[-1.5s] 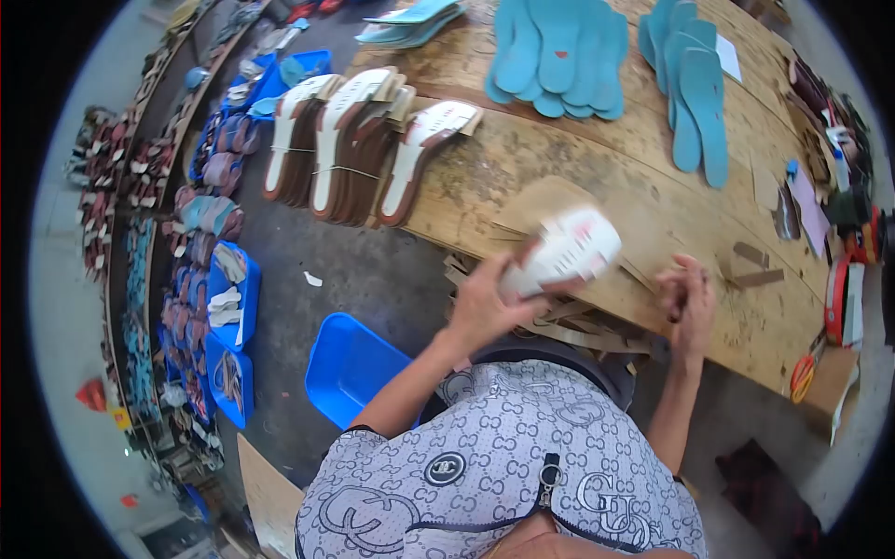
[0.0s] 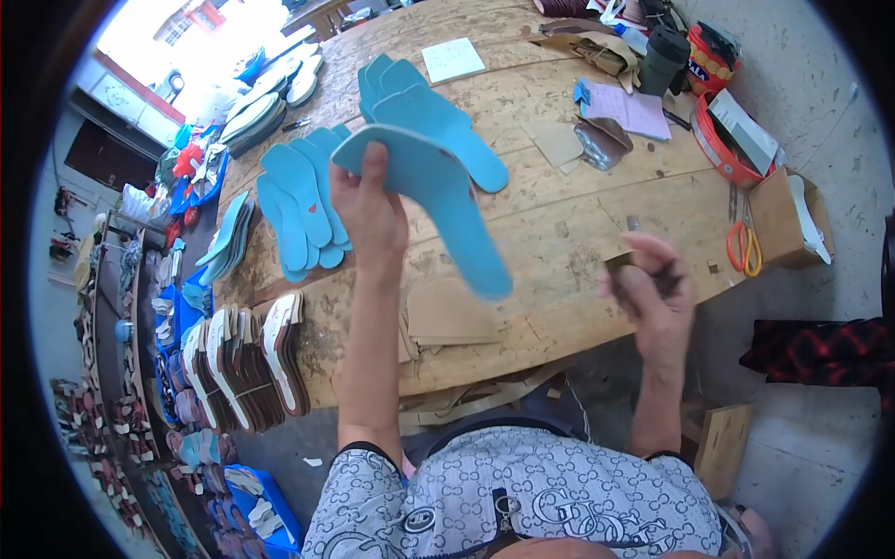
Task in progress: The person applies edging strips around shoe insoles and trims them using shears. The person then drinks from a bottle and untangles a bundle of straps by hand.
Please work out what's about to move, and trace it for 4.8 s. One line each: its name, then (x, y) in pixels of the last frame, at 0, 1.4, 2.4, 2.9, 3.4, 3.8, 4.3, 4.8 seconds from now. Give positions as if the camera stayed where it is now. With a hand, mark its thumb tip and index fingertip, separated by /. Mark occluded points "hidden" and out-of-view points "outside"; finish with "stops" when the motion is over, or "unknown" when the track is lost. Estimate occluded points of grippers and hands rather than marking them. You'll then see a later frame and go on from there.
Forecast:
blue insole with white underside: (434, 193) (505, 320) (506, 391) (499, 386) (496, 387) (502, 412) (451, 397) (401, 373)
brown edging strip: (621, 268) hidden (520, 353) (501, 351) (559, 330) (518, 341) (483, 328) (467, 355)
black thread snips: (666, 281) hidden (575, 330) (547, 369) (580, 336) (563, 327) (537, 313) (567, 375)
left hand: (378, 142)/(378, 142) (458, 264)/(432, 224) (482, 457)/(483, 384) (520, 415)/(514, 379) (515, 410)/(505, 352) (504, 395)/(496, 399) (503, 408)/(489, 333) (470, 362)/(450, 298)
right hand: (628, 267)/(628, 241) (528, 283)/(531, 275) (544, 336)/(545, 335) (551, 345)/(524, 333) (558, 314)/(540, 332) (584, 308)/(568, 339) (516, 276)/(494, 289) (561, 349)/(536, 355)

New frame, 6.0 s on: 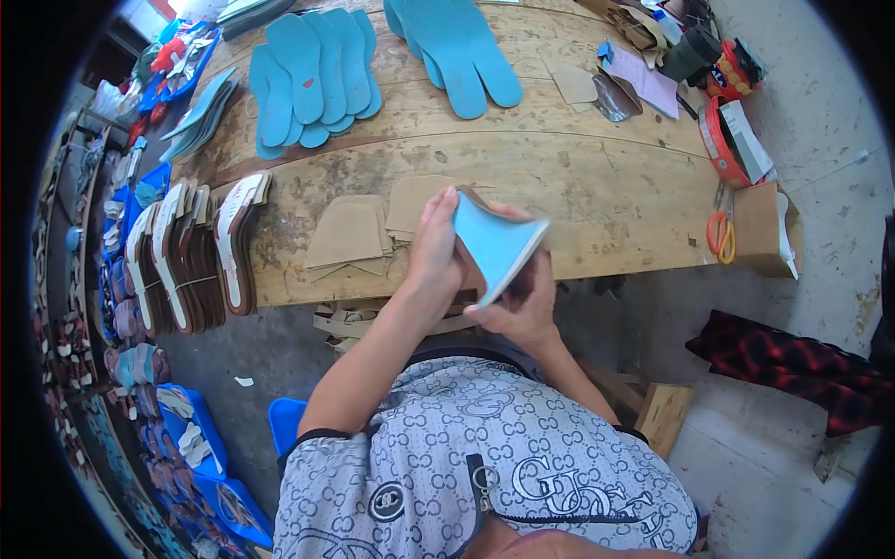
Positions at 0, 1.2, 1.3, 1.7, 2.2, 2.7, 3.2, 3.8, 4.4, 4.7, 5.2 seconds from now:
blue insole with white underside: (489, 245) (536, 298) (534, 311) (542, 282) (517, 313) (499, 313) (484, 325) (397, 305) (313, 219) (335, 248) (285, 244)
brown edging strip: (470, 266) (566, 264) (564, 273) (553, 253) (560, 279) (493, 340) (494, 355) (414, 339) (346, 231) (376, 291) (322, 260)
black thread snips: (517, 291) (606, 266) (602, 271) (586, 290) (566, 313) (572, 326) hidden hidden (387, 281) (374, 275) (356, 267)
left hand: (451, 184)/(464, 188) (545, 376)/(523, 303) (541, 387)/(513, 319) (541, 351)/(543, 284) (497, 382)/(536, 292) (495, 375)/(508, 278) (474, 336)/(472, 358) (381, 254)/(401, 259) (281, 202)/(310, 195) (306, 228)/(346, 221) (266, 262)/(308, 242)
right hand: (472, 309)/(511, 210) (584, 241)/(577, 239) (596, 243)/(592, 252) (594, 256)/(586, 252) (569, 284)/(547, 283) (571, 317)/(570, 277) (503, 281)/(490, 280) (396, 248)/(388, 236) (362, 284)/(378, 284) (336, 209)/(347, 231) (349, 278)/(352, 293)

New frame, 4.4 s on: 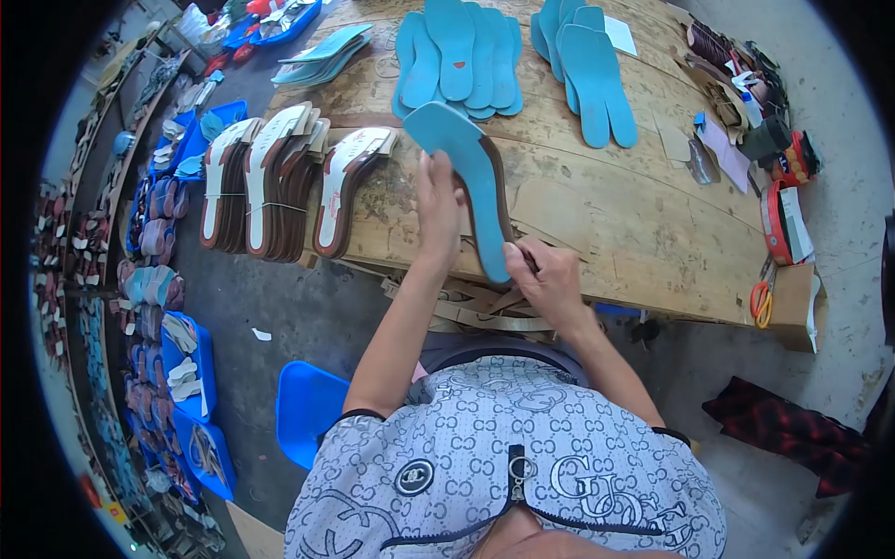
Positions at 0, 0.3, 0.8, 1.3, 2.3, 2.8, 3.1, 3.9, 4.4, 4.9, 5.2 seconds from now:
blue insole with white underside: (473, 182) (498, 213) (438, 195) (376, 252) (458, 256) (463, 247) (514, 283) (513, 284) (334, 159) (531, 324) (575, 343)
brown edging strip: (502, 203) (527, 262) (472, 221) (405, 271) (475, 293) (487, 283) (537, 311) (530, 305) (351, 173) (529, 340) (574, 359)
black thread snips: (527, 259) (515, 251) (498, 241) (482, 232) (546, 241) (580, 246) (580, 258) (580, 263) (669, 240) (586, 284) (620, 313)
tan toe cover piece: (479, 208) (479, 208) (479, 208) (456, 208) (467, 221) (533, 229) (520, 226) (512, 239) (377, 122) (584, 362) (625, 385)
left hand: (447, 155)/(466, 161) (483, 184)/(508, 194) (422, 202)/(456, 202) (368, 242)/(389, 226) (460, 253)/(476, 234) (451, 259)/(488, 251) (513, 308)/(530, 287) (510, 290)/(513, 279) (352, 197)/(303, 175) (499, 332)/(519, 277) (540, 344)/(574, 299)
right hand: (504, 254)/(515, 260) (519, 178)/(513, 202) (493, 245)/(483, 262) (466, 229)/(468, 210) (498, 230)/(490, 213) (573, 214)/(558, 222) (578, 231)/(552, 240) (564, 239)/(558, 258) (666, 218)/(651, 217) (599, 284)/(599, 258) (632, 320)/(637, 297)

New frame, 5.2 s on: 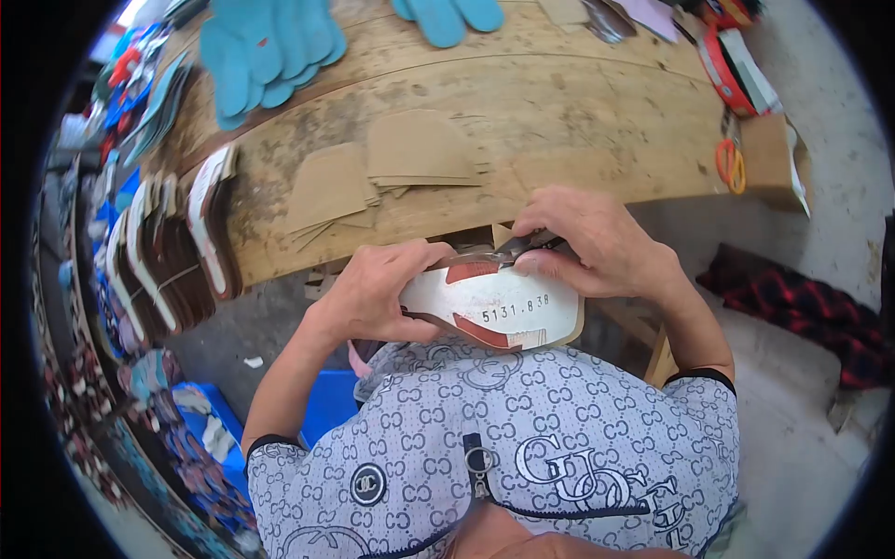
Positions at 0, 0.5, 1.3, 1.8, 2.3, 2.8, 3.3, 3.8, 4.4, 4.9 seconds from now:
blue insole with white underside: (482, 299) (599, 345) (203, 203) (207, 217) stops
brown edging strip: (475, 330) (602, 365) hidden hidden hidden hidden hidden hidden hidden hidden
black thread snips: (526, 246) (652, 347) (657, 211) (648, 139) stops
tan toe cover piece: (565, 330) (630, 399) hidden hidden hidden hidden hidden hidden hidden hidden
dark green bottle with black lid: outside outside outside outside outside (761, 26) (471, 229) (345, 385) (257, 441) (258, 463)
left hand: (429, 323)/(450, 256) (578, 344)/(615, 309) (217, 226)/(198, 222) (595, 49)/outside (609, 54)/(575, 1) (639, 80)/(595, 2) (496, 373)/(433, 149) (398, 502)/(352, 290) (257, 514)/(136, 438) (261, 529)/(149, 469)
right hand: (529, 267)/(525, 233) (654, 348)/(657, 343) (643, 132)/(639, 129) (675, 36)/(701, 28) outside unknown

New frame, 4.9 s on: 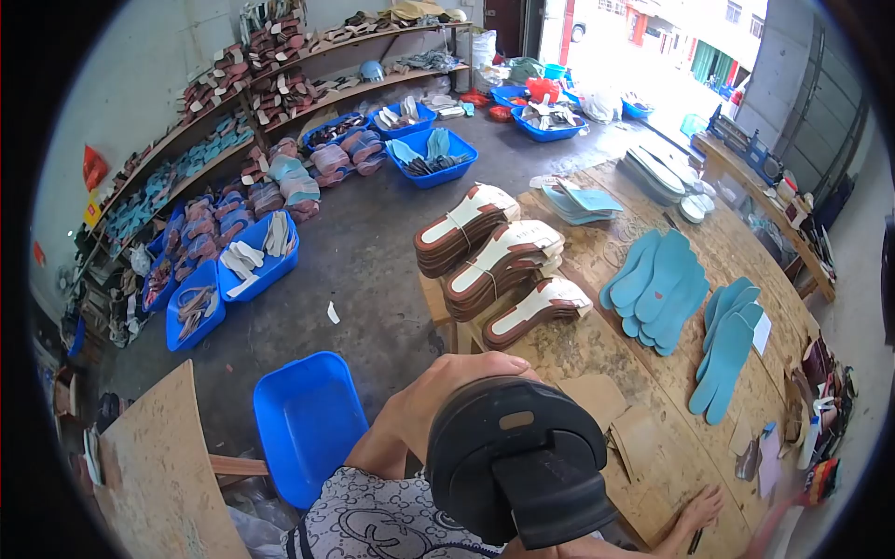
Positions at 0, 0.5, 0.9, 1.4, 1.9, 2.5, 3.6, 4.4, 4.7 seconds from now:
dark green bottle with black lid: (516, 458) (525, 471) (530, 466) (570, 473) (577, 478) (622, 496) (813, 482) (805, 476) (805, 476)
left hand: (467, 477)/(513, 363) (485, 487)/(533, 380) (496, 480)/(546, 377) (546, 481)/(612, 387) (557, 476)/(619, 391) (633, 505)/(681, 450) (712, 518)/(742, 481) (713, 514)/(737, 483) (716, 509)/(735, 477)
right hand: (710, 488)/(722, 490) (710, 488)/(721, 489) (710, 490)/(720, 490) (709, 493)/(718, 493) (712, 494)/(716, 494) (796, 523)/(803, 466) (824, 474)/(833, 484) (768, 542)/(767, 550) (761, 542)/(762, 548)

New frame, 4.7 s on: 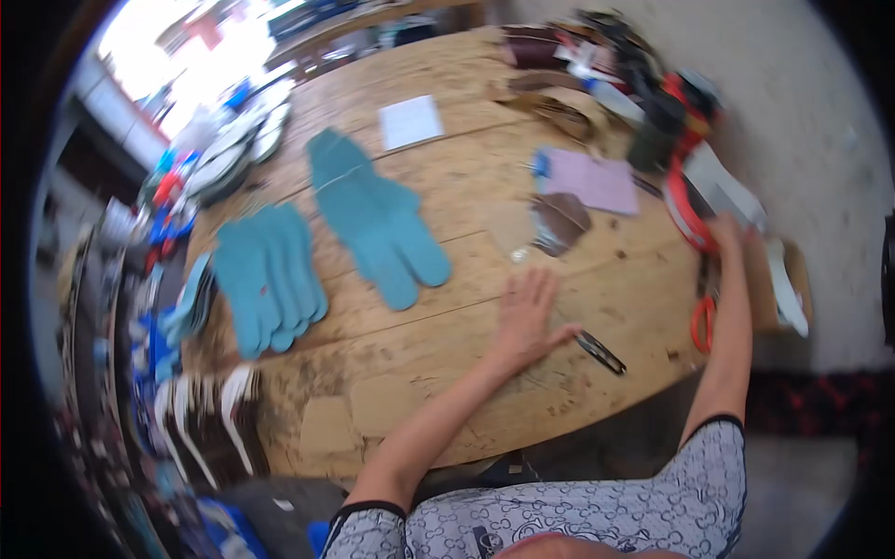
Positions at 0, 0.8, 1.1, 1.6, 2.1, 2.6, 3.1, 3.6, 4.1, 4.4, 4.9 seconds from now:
small red snack packet: hidden (570, 356) (471, 423) (434, 452) (413, 429) (430, 420) (439, 427) (441, 427) (442, 427) (462, 426) (808, 277)
left hand: (576, 327)/(551, 273) (545, 358)/(547, 327) (467, 427)/(483, 418) (427, 461)/(430, 455) (391, 401)/(404, 403) (406, 405)/(429, 397) (428, 416)/(438, 410) (428, 421)/(439, 414) (426, 412)/(437, 411) (445, 416)/(454, 414) (428, 464)/(415, 437)
right hand: (705, 220)/(716, 219) (580, 359)/(584, 347) (483, 437)/(486, 429) (440, 460)/(445, 452) (421, 466)/(425, 465) (496, 440)/(495, 438) (459, 442)/(459, 428) (455, 440)/(453, 424) outside (506, 466)/(494, 435) (804, 280)/(799, 282)

